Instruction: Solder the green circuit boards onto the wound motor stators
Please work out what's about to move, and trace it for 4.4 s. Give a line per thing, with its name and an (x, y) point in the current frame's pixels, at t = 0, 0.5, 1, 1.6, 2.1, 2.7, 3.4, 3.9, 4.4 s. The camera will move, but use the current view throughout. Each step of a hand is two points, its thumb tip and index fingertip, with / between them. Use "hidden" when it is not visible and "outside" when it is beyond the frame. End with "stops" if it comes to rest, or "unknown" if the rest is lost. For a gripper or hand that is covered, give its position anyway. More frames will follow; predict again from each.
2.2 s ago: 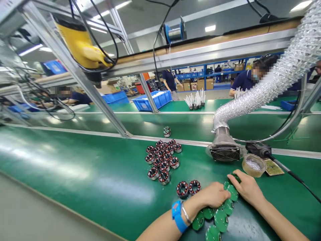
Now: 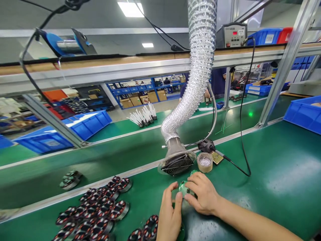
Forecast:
soldering iron: (219, 153) (219, 153) (219, 153) (219, 153) (219, 153) (222, 151) (236, 190) (223, 199) (211, 209)
bunch of round green circuit boards: (185, 190) (193, 198) (192, 197) (192, 195) (192, 190) (192, 186) stops
copper-wound motor stator: (152, 226) (152, 226) (152, 226) (152, 226) (169, 226) (188, 226) (197, 226) (199, 224) (198, 223)
left hand: (179, 192)/(177, 185) (193, 201)/(195, 208) (186, 198)/(190, 201) (194, 204)/(186, 184) unknown
right hand: (184, 200)/(183, 191) (190, 187)/(189, 188) (188, 196)/(188, 199) (198, 215)/(190, 182) (196, 199)/(194, 179) (220, 154)/(225, 148) (226, 188)/(228, 183) (215, 202)/(209, 202) (203, 228)/(199, 213)

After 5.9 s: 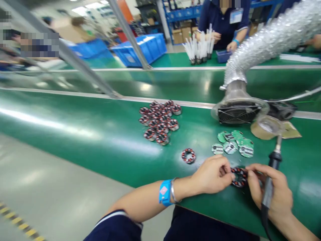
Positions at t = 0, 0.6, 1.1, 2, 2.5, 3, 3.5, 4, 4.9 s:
soldering iron: (271, 177) (261, 177) (264, 176) (258, 173) (252, 173) (251, 176) (257, 173) (271, 179) (270, 179)
round green circuit board: (217, 149) (217, 149) (217, 149) (217, 149) (217, 149) (217, 149) (217, 150) (232, 168) (239, 174)
copper-wound motor stator: (239, 177) (236, 176) (237, 174) (239, 172) (239, 173) (235, 174) (239, 174) (250, 178) (240, 178)
left hand: (232, 178)/(227, 175) (232, 176)/(227, 176) (231, 172)/(228, 172) (236, 189)/(241, 188) unknown
right hand: (246, 171)/(249, 166) (246, 180)/(242, 168) (243, 177)/(244, 165) (241, 175)/(241, 163) (237, 177)/(240, 164) (236, 179)/(239, 165) (241, 176)/(239, 165) (241, 182)/(250, 167) (246, 184)/(250, 169)

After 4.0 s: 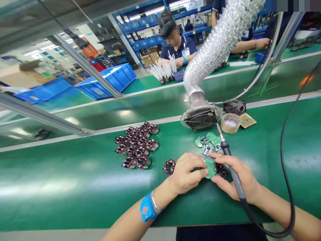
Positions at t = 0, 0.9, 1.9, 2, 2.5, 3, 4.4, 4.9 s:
soldering iron: (231, 166) (238, 166) (251, 171) (256, 185) (253, 204) (253, 204) (227, 164) (231, 179)
round green circuit board: (210, 168) (220, 170) (220, 171) (220, 170) (221, 170) (220, 170) stops
left hand: (205, 172)/(207, 175) (215, 174)/(215, 172) (215, 175)/(216, 177) (214, 175)/(215, 177) (213, 174)/(214, 177) (212, 175)/(214, 177) (221, 178)/(212, 179) (217, 178)/(214, 181)
right hand: (215, 178)/(216, 162) (225, 178)/(222, 163) (244, 176)/(230, 164) (256, 191)/(240, 174) (249, 201)/(240, 194) (249, 206)/(239, 195) (225, 173)/(217, 171) (226, 179)/(215, 175)

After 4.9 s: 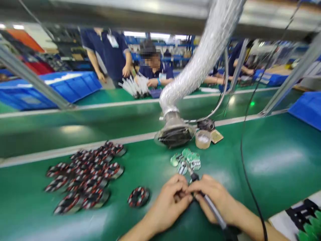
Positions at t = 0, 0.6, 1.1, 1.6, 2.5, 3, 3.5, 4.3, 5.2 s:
soldering iron: (205, 194) (231, 217) (229, 214) (227, 210) (221, 188) (246, 149) (250, 135) (252, 135) (253, 136)
left hand: (192, 197)/(190, 201) (192, 196)/(192, 197) (193, 194)/(194, 195) (193, 193)/(193, 195) (190, 195)/(193, 191) (203, 143)/(214, 140) outside outside outside
right hand: (200, 196)/(190, 193) (226, 216)/(215, 205) (223, 214)/(212, 202) (223, 209)/(211, 198) (212, 187)/(205, 178) (236, 145)/(233, 139) (246, 132)/(243, 127) (248, 131)/(245, 125) (249, 131)/(245, 126)

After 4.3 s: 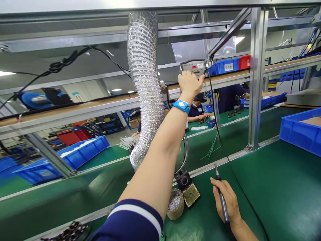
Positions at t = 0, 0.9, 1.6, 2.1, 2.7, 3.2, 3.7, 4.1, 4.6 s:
soldering iron: (221, 194) (223, 197) (222, 195) (215, 220) outside outside outside outside outside
left hand: (204, 74)/(195, 76) (204, 73)/(194, 77) (203, 75)/(193, 76) outside outside outside outside outside outside
right hand: (216, 188)/(211, 181) (217, 188)/(212, 181) (216, 188)/(211, 181) (201, 216)/(198, 207) outside outside outside outside outside

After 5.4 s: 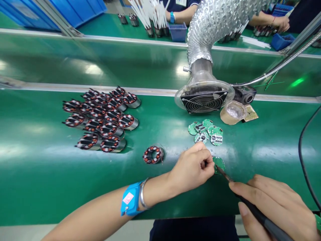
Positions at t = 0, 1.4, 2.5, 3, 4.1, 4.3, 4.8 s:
soldering iron: (252, 206) (241, 174) (237, 168) (225, 179) (228, 182) (229, 179) (229, 178)
round green circuit board: (218, 165) (212, 165) (213, 169) stops
copper-wound motor stator: (217, 170) (213, 172) (212, 175) (212, 174) (213, 175) (212, 173) (212, 170)
left hand: (210, 164)/(210, 169) (209, 171)/(210, 162) (216, 185)/(218, 164) (211, 176)/(219, 160) (211, 187)/(212, 157) (205, 172)/(207, 163) (201, 167)/(206, 166)
right hand: (247, 199)/(231, 189) (221, 165)/(219, 163) (216, 174)/(218, 157) (211, 175)/(217, 164) (210, 176)/(218, 162) (210, 175)/(219, 162) (211, 176)/(217, 164)

